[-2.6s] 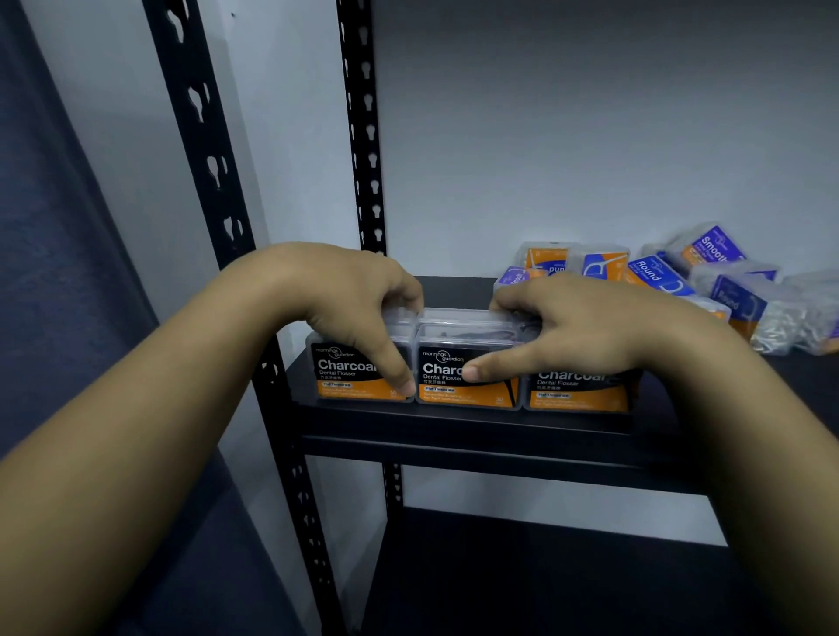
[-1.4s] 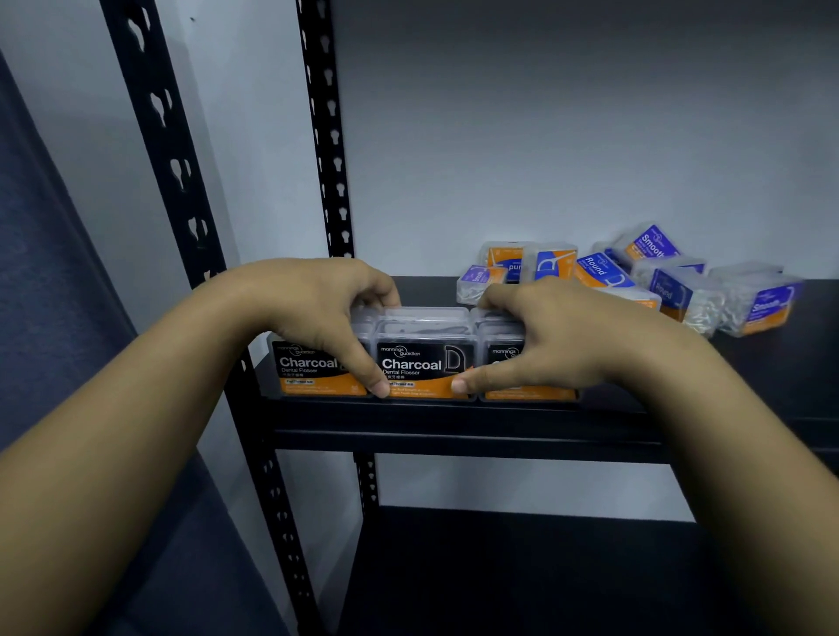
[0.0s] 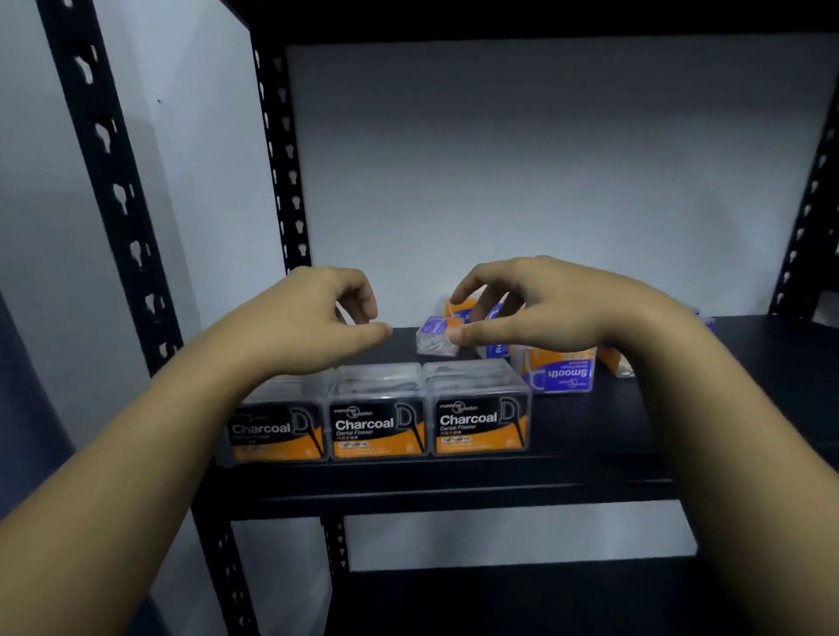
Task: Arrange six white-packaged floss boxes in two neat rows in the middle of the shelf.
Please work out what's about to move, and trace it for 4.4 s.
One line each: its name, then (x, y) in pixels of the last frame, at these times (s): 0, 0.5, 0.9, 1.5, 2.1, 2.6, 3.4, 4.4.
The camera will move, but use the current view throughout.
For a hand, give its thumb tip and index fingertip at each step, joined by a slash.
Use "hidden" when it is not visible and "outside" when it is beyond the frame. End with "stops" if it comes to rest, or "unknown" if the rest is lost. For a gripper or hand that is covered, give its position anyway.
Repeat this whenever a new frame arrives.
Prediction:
Smooth floss box, purple and orange label: (560, 370) (560, 370) (578, 358) (581, 364) (668, 375) (660, 376) (603, 390) (588, 396)
Smooth floss box, purple and orange label: (677, 347) (677, 347) (677, 347) (683, 345) (674, 349) (677, 349) (682, 372) (667, 394)
left hand: (395, 328)/(378, 320) (520, 345)/(502, 332) (564, 349)/(548, 321) (586, 385)/(601, 355) (625, 379)/(615, 355) (680, 382)/(662, 342) (624, 406)/(608, 373) (623, 417)/(606, 386)
right hand: (449, 332)/(449, 304) (546, 326)/(559, 314) (599, 327)/(608, 317) (704, 322)/(658, 311) (690, 344)/(652, 318) (690, 347)/(653, 318) (680, 368)/(648, 336) (653, 391)/(624, 366)

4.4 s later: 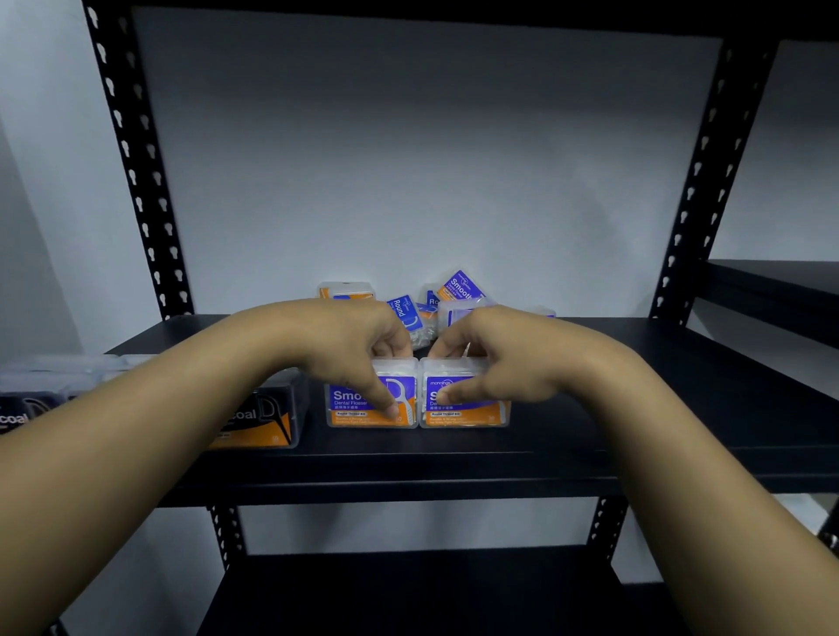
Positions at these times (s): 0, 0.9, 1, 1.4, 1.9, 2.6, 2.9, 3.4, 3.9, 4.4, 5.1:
Smooth floss box, purple and orange label: hidden (523, 330) (523, 330) (526, 330) (524, 331) (561, 292) (569, 300) (552, 388) (553, 389) (549, 399) (549, 399)
Smooth floss box, purple and orange label: hidden (475, 321) (475, 321) (475, 321) (478, 318) (475, 282) (468, 272) (422, 328) (396, 345) (380, 348) (375, 349)
left hand: (400, 417)/(404, 384) (439, 303)/(427, 288) (456, 306)/(444, 291) (492, 307)/(477, 292) (481, 328)/(472, 307) (483, 289)/(477, 270) (482, 282)/(474, 263) (434, 339)/(440, 319) (406, 358)/(418, 343) (391, 368)/(400, 354) (395, 354)/(399, 334)
right hand: (436, 392)/(427, 364) (484, 294)/(487, 284) (490, 298)/(495, 287) (525, 324)/(507, 299) (517, 345)/(501, 312) (545, 304)/(542, 276) (551, 314)/(554, 289) (531, 407)/(527, 380) (525, 412)/(517, 382) (454, 384)/(451, 366) (452, 374)/(448, 355)

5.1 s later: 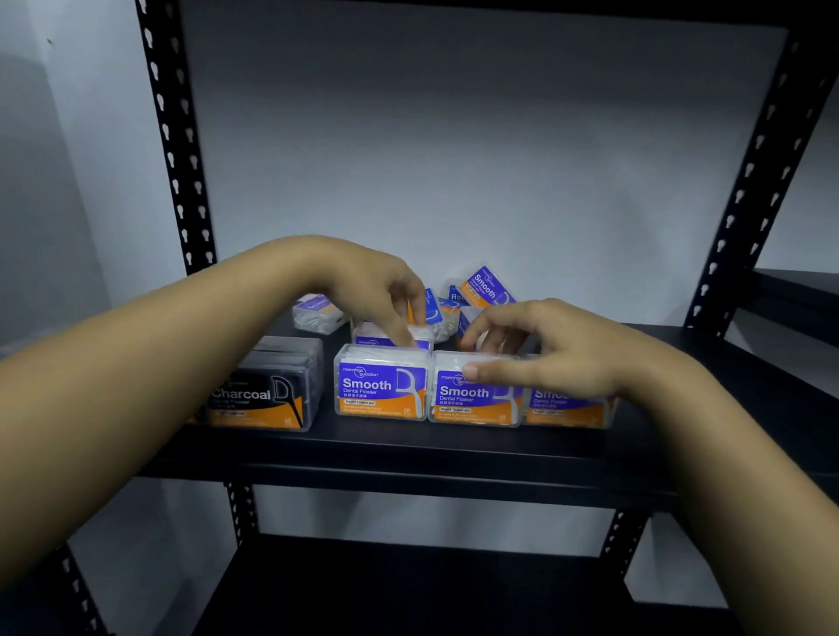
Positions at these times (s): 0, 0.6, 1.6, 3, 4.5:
Smooth floss box, purple and orange label: (486, 290) (486, 290) (486, 290) (488, 290) (478, 305)
Round floss box, blue and orange label: (483, 333) (483, 333) (483, 333) (495, 329) (509, 312)
left hand: (411, 345)/(417, 326) (421, 380)/(422, 345) (437, 362)/(438, 321) (479, 338)/(499, 315) (377, 290)/(363, 272)
right hand: (468, 369)/(466, 350) (543, 386)/(541, 354) (566, 345)/(562, 291) (486, 316)/(502, 279) (479, 310)/(478, 290)

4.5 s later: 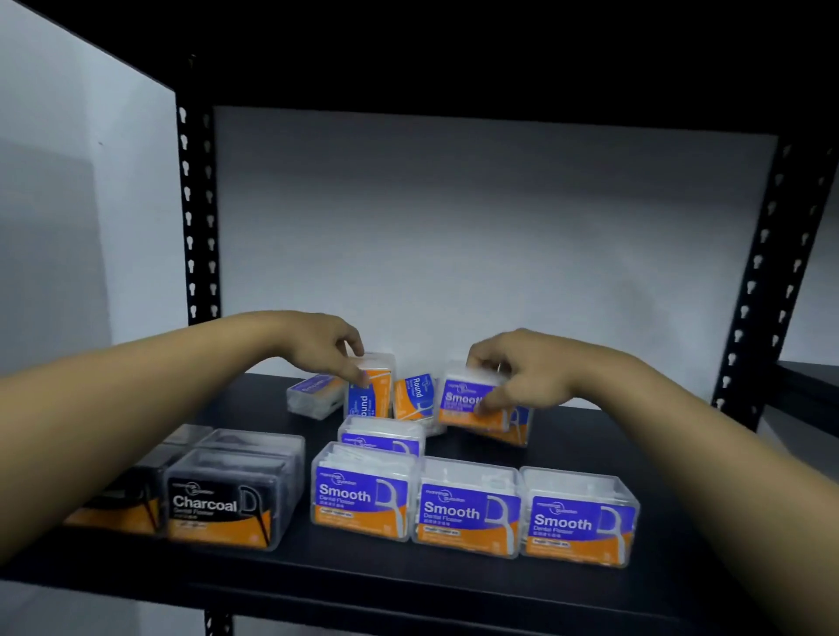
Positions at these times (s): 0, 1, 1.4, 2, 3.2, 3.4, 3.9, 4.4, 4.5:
Smooth floss box, purple and orange label: (475, 400) (468, 436) (470, 436) (560, 434) (556, 455) (557, 455) (542, 457) hidden hidden
Smooth floss box, purple and orange label: (316, 395) (312, 389) (319, 328) (471, 369) (471, 451) stops
left hand: (371, 377)/(360, 355) (310, 405)/(293, 392) (324, 330)/(308, 311) (459, 365)/(460, 336) (465, 419)/(472, 425) (455, 400)/(451, 401) (473, 441)/(439, 428) (471, 423)/(436, 448) (470, 424)/(436, 451)
right hand: (476, 406)/(475, 383) (468, 453)/(458, 421) (474, 454)/(464, 426) (566, 446)/(539, 406) (552, 452)/(528, 441) (534, 425)/(523, 401) (501, 418)/(495, 421) (471, 421)/(476, 455) (472, 423)/(485, 470)

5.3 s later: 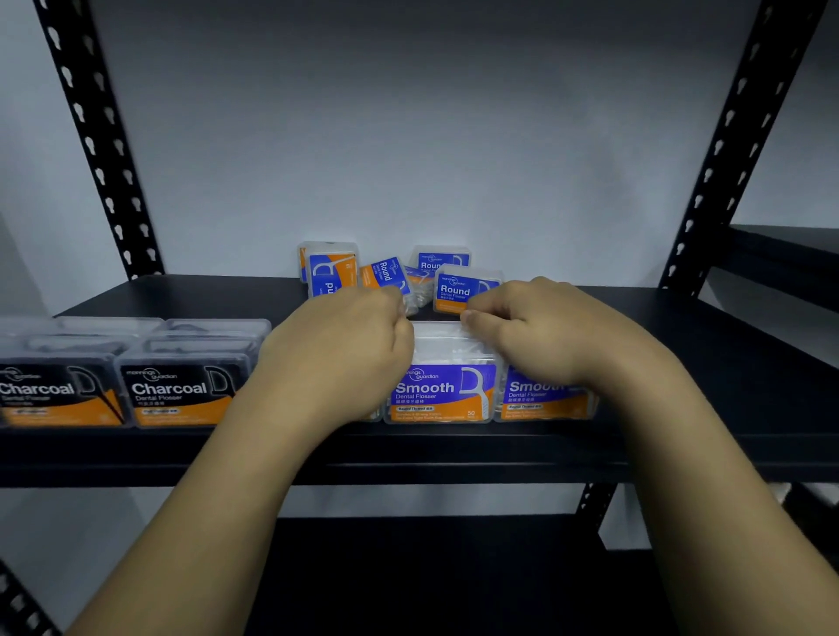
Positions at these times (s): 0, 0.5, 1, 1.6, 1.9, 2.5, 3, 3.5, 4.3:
Smooth floss box, purple and orange label: (342, 367) (342, 367) (342, 367) (342, 367) (295, 410) (312, 401) (324, 396) (324, 400) (317, 397)
Smooth floss box, purple and orange label: (547, 392) (547, 392) (547, 392) (547, 392) (550, 408) (552, 406) (556, 408) (557, 406) (562, 394)
Smooth floss box, purple and orange label: (349, 320) (349, 320) (349, 320) (349, 320) (358, 334) (363, 335) (363, 335) (353, 335) (334, 336)
left hand: (402, 305)/(389, 330) (393, 308)/(391, 322) (400, 309)/(389, 329) (392, 327)/(397, 285) (389, 408)/(379, 354) (396, 406)/(389, 342) (400, 407)/(398, 337) (438, 418)/(422, 338) (421, 266)/(409, 244)
right hand: (462, 311)/(486, 351) (464, 312)/(485, 357) (458, 311)/(456, 341) (438, 303)/(453, 328) (419, 391)/(429, 349) (425, 396)/(434, 345) (430, 395)/(440, 348) (460, 414)/(471, 342) (479, 274)/(481, 242)

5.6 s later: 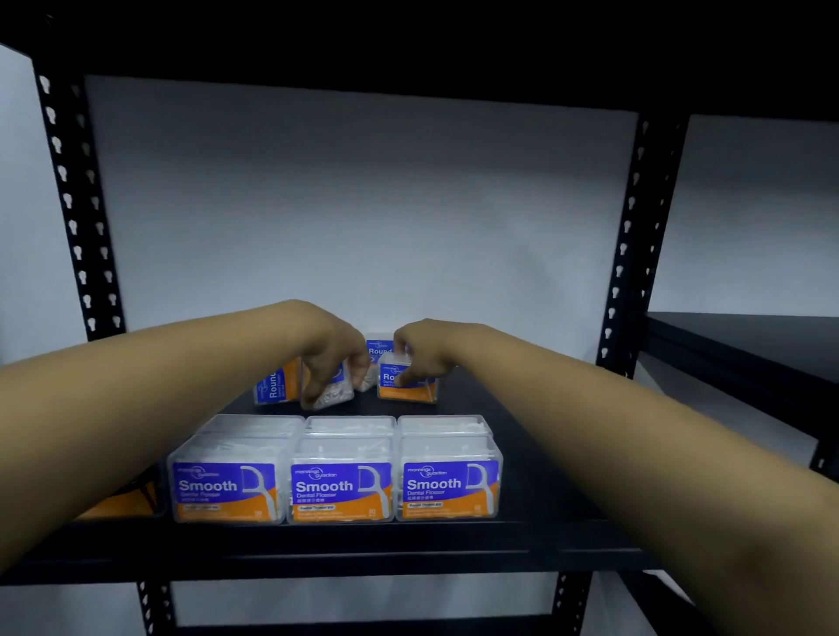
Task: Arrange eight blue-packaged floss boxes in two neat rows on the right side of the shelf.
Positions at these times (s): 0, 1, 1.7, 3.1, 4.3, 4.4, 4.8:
Round floss box, blue and orange label: (328, 382) (428, 321) (548, 402) (539, 450) (550, 460) stops
Round floss box, blue and orange label: (408, 379) (514, 335) (640, 418) (623, 446) (605, 477) hidden hidden
left hand: (304, 410)/(348, 387) (443, 332)/(431, 317) (593, 428)/(563, 395) (600, 479)/(583, 438) (284, 352)/(292, 317) (276, 358)/(282, 318) (264, 384)/(275, 342)
right hand: (396, 382)/(403, 351) (508, 340)/(496, 314) (646, 432)/(621, 413) (643, 467)/(600, 417) (387, 362)/(395, 347) (381, 363)/(389, 349) (353, 362)/(355, 355)

